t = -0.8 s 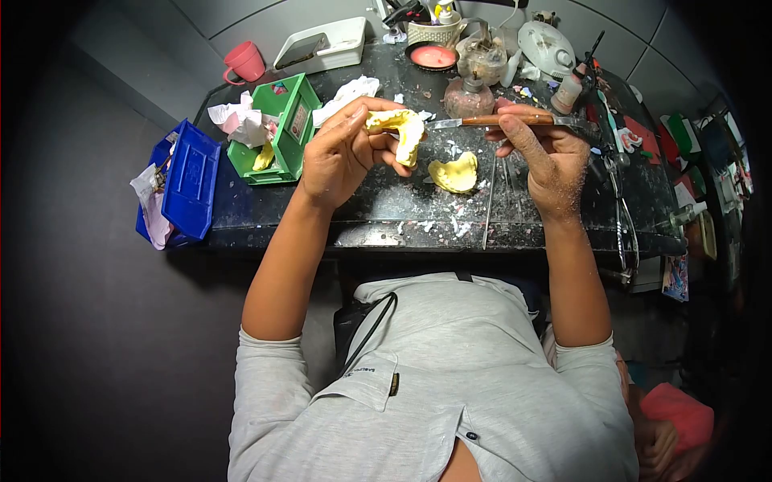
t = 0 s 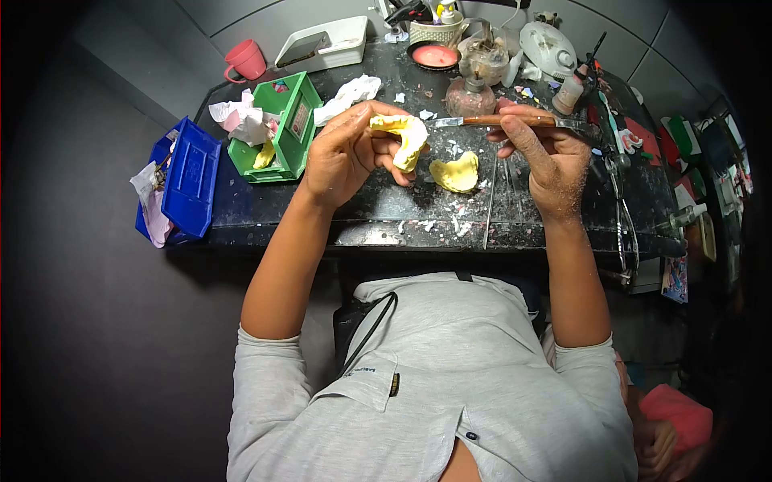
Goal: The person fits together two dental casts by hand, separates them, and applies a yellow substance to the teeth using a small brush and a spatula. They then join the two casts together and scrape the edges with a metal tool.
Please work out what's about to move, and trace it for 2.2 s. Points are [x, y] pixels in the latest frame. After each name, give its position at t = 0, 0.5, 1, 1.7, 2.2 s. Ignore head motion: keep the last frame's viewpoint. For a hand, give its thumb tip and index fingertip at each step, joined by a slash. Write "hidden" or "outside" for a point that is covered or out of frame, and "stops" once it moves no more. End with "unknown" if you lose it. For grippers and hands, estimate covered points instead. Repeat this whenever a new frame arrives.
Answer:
yellow horseshoe-shaped dental cast: [411, 135] [412, 137] [414, 140] [418, 146] [420, 150]
left hand: [361, 104]/[408, 118] [363, 104]/[408, 120] [368, 106]/[412, 127] [374, 108]/[417, 131] [379, 111]/[415, 134]

